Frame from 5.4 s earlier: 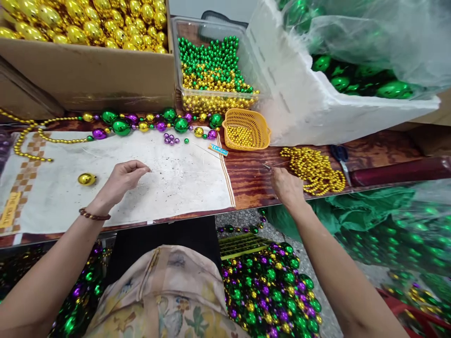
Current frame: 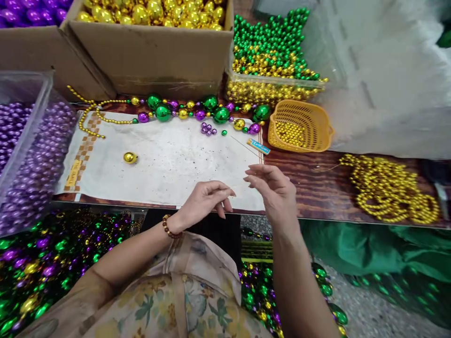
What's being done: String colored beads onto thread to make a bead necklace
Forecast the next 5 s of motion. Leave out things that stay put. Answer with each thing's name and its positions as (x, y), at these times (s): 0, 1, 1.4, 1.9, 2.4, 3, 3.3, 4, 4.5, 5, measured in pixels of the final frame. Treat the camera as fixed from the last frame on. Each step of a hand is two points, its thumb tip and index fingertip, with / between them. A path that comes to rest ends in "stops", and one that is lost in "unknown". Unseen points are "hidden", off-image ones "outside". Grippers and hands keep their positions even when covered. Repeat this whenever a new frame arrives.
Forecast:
long beading needle: (245, 146) (245, 146) (234, 158) (217, 177) (194, 204) (203, 190) stops
thin beading thread: (240, 186) (246, 185) (254, 191) (251, 195) (218, 185) (208, 182) stops
left hand: (235, 191)/(236, 198) (243, 184)/(241, 186) (257, 153)/(261, 154) (277, 148)/(277, 150) (215, 189)/(215, 183) (206, 186)/(210, 183) (205, 187)/(209, 184) stops
right hand: (250, 178)/(248, 176) (260, 181)/(253, 185) (268, 188)/(260, 188) (263, 190)/(257, 193) (224, 190)/(221, 196) (210, 186)/(209, 193) stops

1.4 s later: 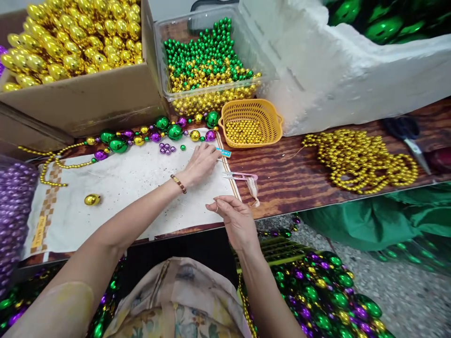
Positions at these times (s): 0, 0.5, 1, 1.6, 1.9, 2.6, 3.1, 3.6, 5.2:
long beading needle: (198, 171) (181, 197) (156, 234) (161, 217) (160, 217) (161, 217) (161, 218) (162, 219) hidden
thin beading thread: (208, 205) (208, 208) (169, 209) (156, 210) (156, 210) (156, 212) (156, 212) (157, 213) (178, 223)
left hand: (215, 160)/(220, 159) (223, 153)/(225, 154) (164, 215)/(170, 206) (152, 216)/(162, 209) (152, 217)/(162, 210) (151, 218)/(160, 212) (151, 218)/(161, 212) (152, 219)/(162, 213) (165, 228)/(176, 221)
right hand: (218, 199)/(216, 198) (215, 201)/(214, 204) (174, 214)/(175, 220) (158, 214)/(158, 221) (157, 214)/(157, 221) (157, 213)/(158, 220) (158, 214)/(159, 221) (158, 214)/(160, 222) (202, 227)/(202, 215)

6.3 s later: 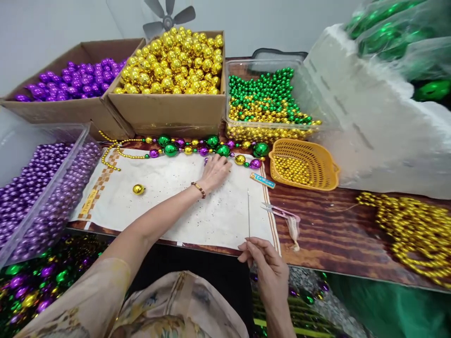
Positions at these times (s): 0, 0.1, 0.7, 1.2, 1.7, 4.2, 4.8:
long beading needle: (249, 216) (251, 215) (237, 211) (227, 212) (222, 192) hidden hidden
small green bead: hidden hidden (215, 168) (212, 177) (225, 211) hidden hidden
left hand: (229, 169)/(230, 169) (229, 169)/(229, 170) (215, 164)/(219, 165) (213, 168)/(215, 174) (216, 190)/(218, 188) (107, 102)/(105, 98) (104, 84)/(95, 87)
right hand: (249, 243)/(247, 242) (249, 243)/(248, 242) (242, 235)/(238, 234) (235, 233)/(229, 230) (227, 220)/(224, 220) unknown

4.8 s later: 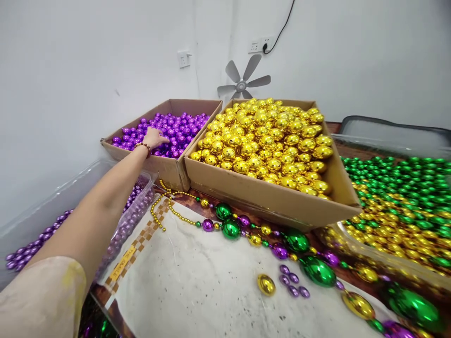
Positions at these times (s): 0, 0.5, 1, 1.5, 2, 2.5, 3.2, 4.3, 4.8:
large purple bead: hidden (226, 215) (246, 278) (241, 269) (253, 295) outside outside outside outside
large purple bead: hidden (240, 207) (247, 255) (242, 245) (252, 253) stops
large purple bead: hidden hidden (226, 224) (231, 229) (237, 234) (234, 238) stops
left hand: (176, 139)/(167, 138) (250, 228)/(241, 212) (262, 288)/(256, 270) (256, 277)/(251, 260) (262, 288)/(259, 277) outside outside outside outside

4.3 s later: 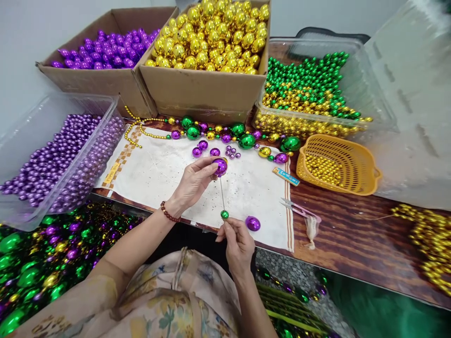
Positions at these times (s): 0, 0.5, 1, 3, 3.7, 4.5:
long beading needle: (222, 194) (235, 181) (253, 197) hidden (255, 187) (249, 185)
small green bead: (225, 215) (229, 208) (239, 224) hidden (258, 222) (255, 219)
large purple bead: (219, 167) (233, 193) (246, 212) hidden (256, 206) (251, 203)
small gold bead: hidden hidden hidden hidden (295, 145) (273, 150)
left hand: (219, 164)/(219, 159) (237, 196)/(235, 182) (255, 217)/(253, 205) (281, 102)/(284, 103) (258, 145)/(266, 148) (247, 152)/(252, 152)
right hand: (226, 223)/(222, 222) (228, 216)/(226, 213) (239, 231)/(236, 230) unknown

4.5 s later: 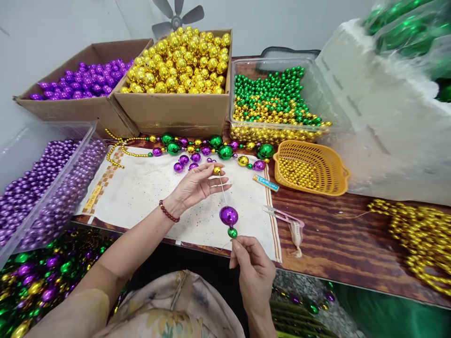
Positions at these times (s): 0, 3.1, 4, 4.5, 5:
long beading needle: (224, 197) (329, 273) (290, 237) (289, 236) (284, 236)
thin beading thread: hidden (252, 226) (338, 264) (337, 264) (330, 261)
small green bead: (233, 232) (134, 188) hidden hidden hidden
large purple bead: (228, 216) (125, 188) hidden hidden hidden
small gold bead: (217, 171) (118, 185) hidden hidden hidden
left hand: (216, 167)/(221, 166) (182, 181)/(186, 172) outside outside outside
right hand: (236, 239)/(232, 245) (335, 259)/(332, 257) (298, 253)/(279, 249) (296, 255)/(278, 250) (293, 253)/(274, 247)

